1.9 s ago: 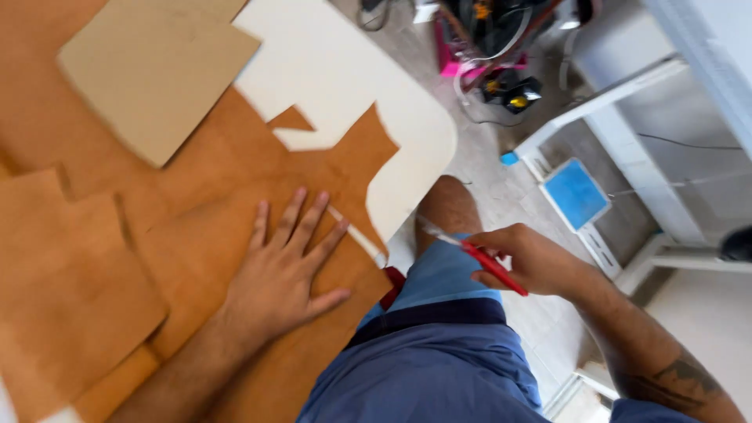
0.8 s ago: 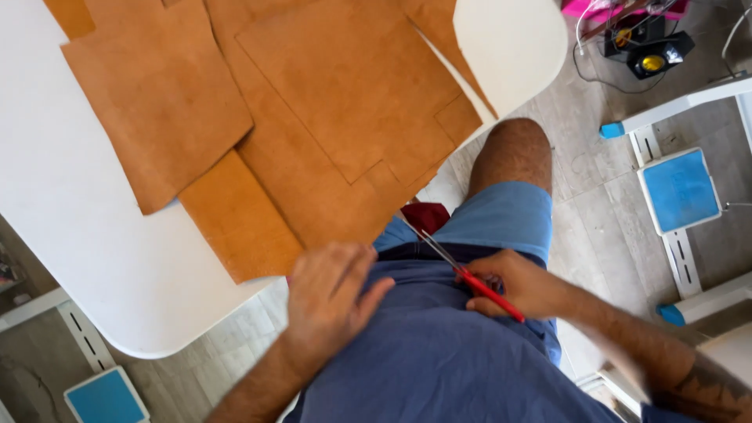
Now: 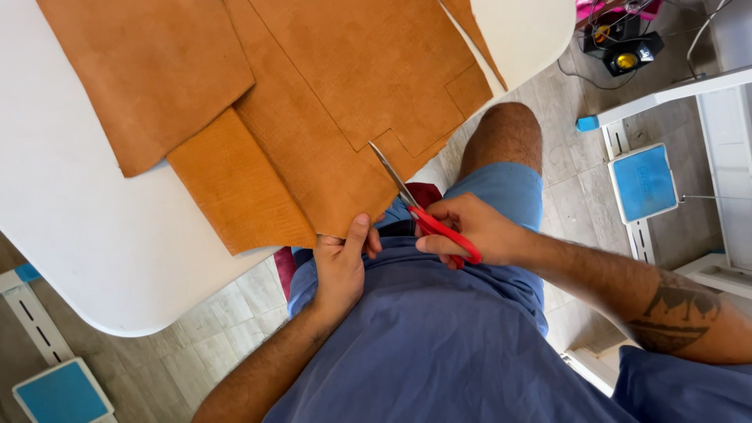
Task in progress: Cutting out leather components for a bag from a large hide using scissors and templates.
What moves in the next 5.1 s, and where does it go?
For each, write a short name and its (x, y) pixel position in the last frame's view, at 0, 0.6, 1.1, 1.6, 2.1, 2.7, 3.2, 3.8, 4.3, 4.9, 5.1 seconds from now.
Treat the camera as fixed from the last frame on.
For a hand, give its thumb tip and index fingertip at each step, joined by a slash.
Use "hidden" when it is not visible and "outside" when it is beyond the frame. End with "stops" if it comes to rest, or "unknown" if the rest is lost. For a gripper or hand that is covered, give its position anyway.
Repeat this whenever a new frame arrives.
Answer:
red-handled scissors: (419, 211) (420, 222) (417, 211) (408, 206) (409, 214) (410, 219) (417, 220) (420, 216) (405, 194) (420, 222) (405, 196)
large tan leather hide: (300, 132) (301, 140) (299, 143) (302, 145) (305, 148) (310, 153) (313, 148) (304, 134) stops
left hand: (362, 215)/(383, 219) (367, 210)/(375, 214) (374, 207)/(378, 221) (381, 212)/(386, 230) (384, 217)/(388, 238) (390, 220)/(395, 244) (383, 287)/(390, 270) (358, 201)/(369, 186) (352, 208)/(368, 190) stops
right hand: (418, 249)/(426, 251) (425, 252)/(426, 250) (428, 239)/(426, 233) (411, 239)/(416, 233) (410, 244)/(419, 244) (409, 241)/(415, 242) (411, 238)/(416, 243) (410, 238)/(428, 238) (395, 228)/(426, 226) (415, 226)/(426, 233) (403, 231)/(412, 232)

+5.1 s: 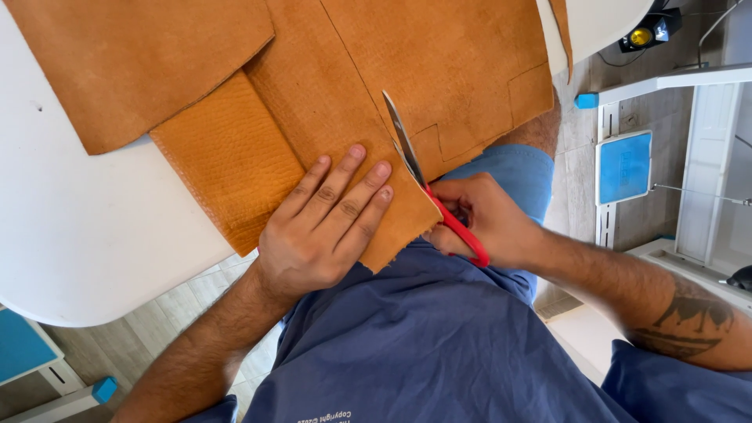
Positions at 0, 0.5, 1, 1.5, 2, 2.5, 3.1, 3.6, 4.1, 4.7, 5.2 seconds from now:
red-handled scissors: (429, 190) (415, 173) (417, 184) (401, 155) (406, 162) (391, 134) (393, 142) (374, 104) (375, 112) (359, 80) (364, 98)
large tan leather hide: (323, 106) (319, 103) (318, 106) (317, 104) (317, 102) (319, 100) (315, 101) (314, 100) (312, 102) (307, 92) (304, 94)
left hand: (371, 216)/(391, 190) (360, 223)/(386, 192) (358, 225)/(383, 193) (350, 228)/(377, 194) (353, 225)/(378, 195) (351, 229)/(377, 193) (356, 225)/(377, 196) (351, 224)/(373, 201) (356, 224)/(374, 202) (352, 230)/(373, 206) (349, 230)/(369, 209)
right hand: (422, 232)/(432, 234) (414, 222)/(429, 221) (411, 225)/(429, 231) (389, 198)/(415, 206) (399, 212)/(424, 211) (386, 183)/(403, 194) (387, 184)/(412, 199) (377, 159)/(395, 182) (373, 156)/(411, 177) (349, 129)/(395, 151) (364, 143)/(396, 168)

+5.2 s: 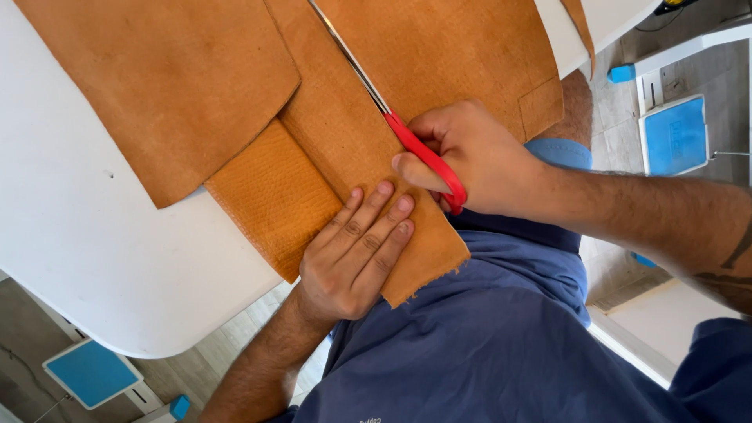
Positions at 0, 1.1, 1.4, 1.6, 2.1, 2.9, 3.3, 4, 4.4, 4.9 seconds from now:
red-handled scissors: (392, 119) (377, 95) (361, 71) (359, 68) (354, 69) (352, 63) (331, 38) (331, 37) (319, 16) (318, 18)
large tan leather hide: (338, 127) (329, 124) (325, 122) (322, 126) (316, 125) stops
right hand: (396, 161)/(430, 181) (376, 141)/(419, 150) (356, 125)/(406, 144) (359, 114)/(410, 135) (350, 122)/(404, 123) (357, 111)/(397, 131) (327, 91)/(390, 93) (329, 92)/(386, 93) (314, 60)/(360, 80) (309, 68)/(370, 63)

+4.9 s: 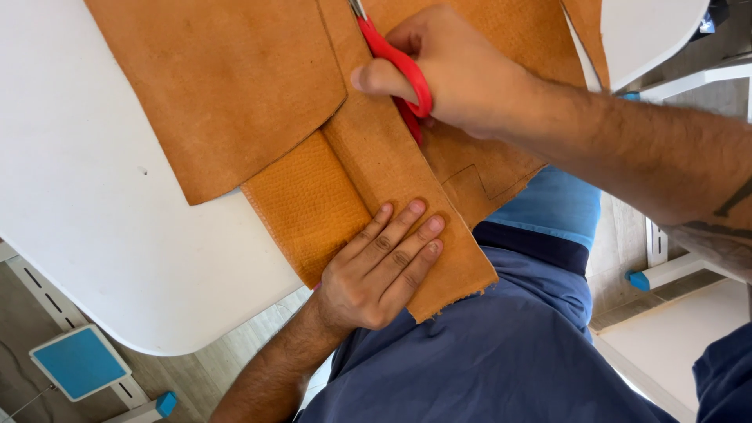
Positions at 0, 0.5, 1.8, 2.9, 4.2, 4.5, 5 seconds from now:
red-handled scissors: (371, 33) (372, 28) (492, 4) (472, 21) outside outside outside
leather panel with traced corner notches: (479, 159) (479, 159) (479, 159) (479, 159) (452, 82) (454, 79) (461, 84)
large tan leather hide: (370, 139) (372, 137) outside stops
left hand: (423, 261)/(440, 245) (424, 261)/(441, 245) outside (375, 91)/(392, 18) (422, 191)/(460, 166) (427, 182)/(453, 156) (432, 187)/(447, 158)
right hand: (355, 80)/(417, 80) (361, 62)/(413, 71) (469, 78)/outside (458, 86)/(451, 17) outside outside outside

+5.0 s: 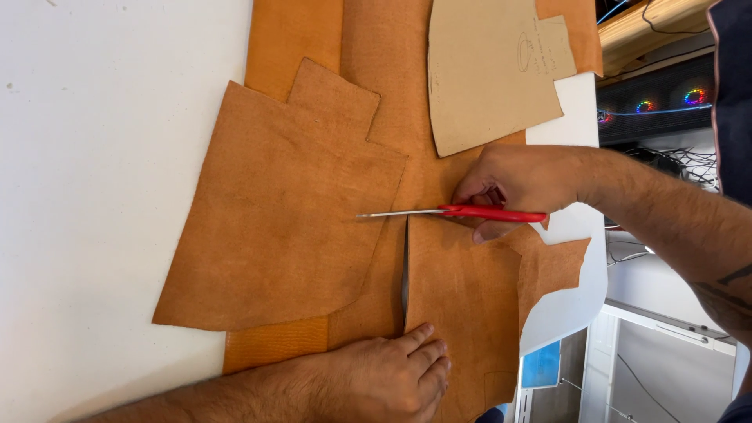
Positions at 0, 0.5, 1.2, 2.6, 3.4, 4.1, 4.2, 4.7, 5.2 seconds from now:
red-handled scissors: (452, 210) (453, 211) (569, 339) hidden hidden (490, 380) (517, 379) (578, 385) (528, 407)
leather panel with traced corner notches: (464, 308) (462, 309) (453, 306) (478, 294) (467, 285) (466, 295) (465, 294) (494, 300) (450, 291)
left hand: (435, 398)/(446, 369) (429, 396)/(439, 371) (430, 393)/(443, 373) (454, 269)/(468, 200) (424, 234)/(453, 190) (426, 269)/(462, 207) (428, 262)/(473, 197) (473, 280)/(471, 246) (448, 371)/(462, 353)
right hand: (477, 242)/(490, 224) (488, 231)/(499, 233) (570, 386)/(551, 347) (474, 381)/(473, 371) (471, 378)/(467, 371) (481, 378)/(483, 381) (505, 372)/(503, 373) (554, 383)/(558, 370) outside/(510, 412)

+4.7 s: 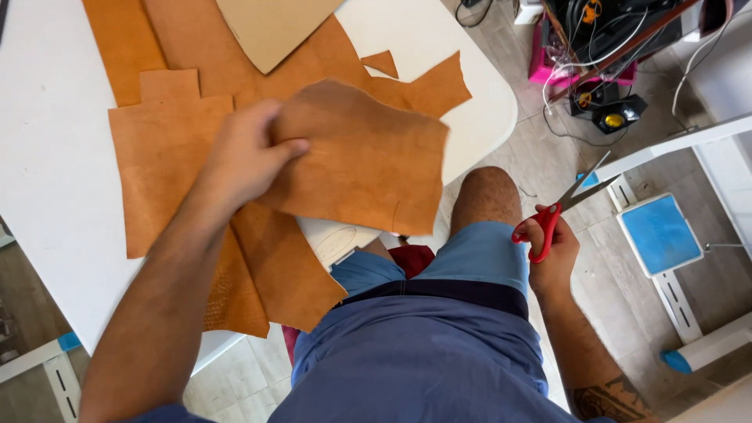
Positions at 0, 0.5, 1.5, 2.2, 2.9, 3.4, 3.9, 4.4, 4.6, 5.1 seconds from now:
red-handled scissors: (556, 209) (477, 244) (447, 292) (422, 274) (420, 266) (418, 266) (417, 269) (416, 270) (414, 264) (415, 262)
leather panel with traced corner notches: (350, 159) (312, 170) (332, 184) (345, 193) stops
left hand: (305, 149)/(290, 125) (338, 230)/(334, 209) (370, 228)/(395, 248) (402, 234)/(401, 245) (405, 239)/(403, 240) (405, 239)/(403, 240) (403, 239)/(402, 241) (398, 236)/(396, 242) (399, 238)/(397, 245) (400, 241)/(398, 248)
right hand: (525, 218)/(533, 207) (462, 270)/(464, 256) (446, 324)/(450, 322) (413, 305)/(414, 303) (411, 294)/(414, 294) (410, 292)/(410, 292) (412, 292)/(412, 293) (407, 298)/(407, 293) (407, 292)/(405, 286) (403, 287)/(405, 282)

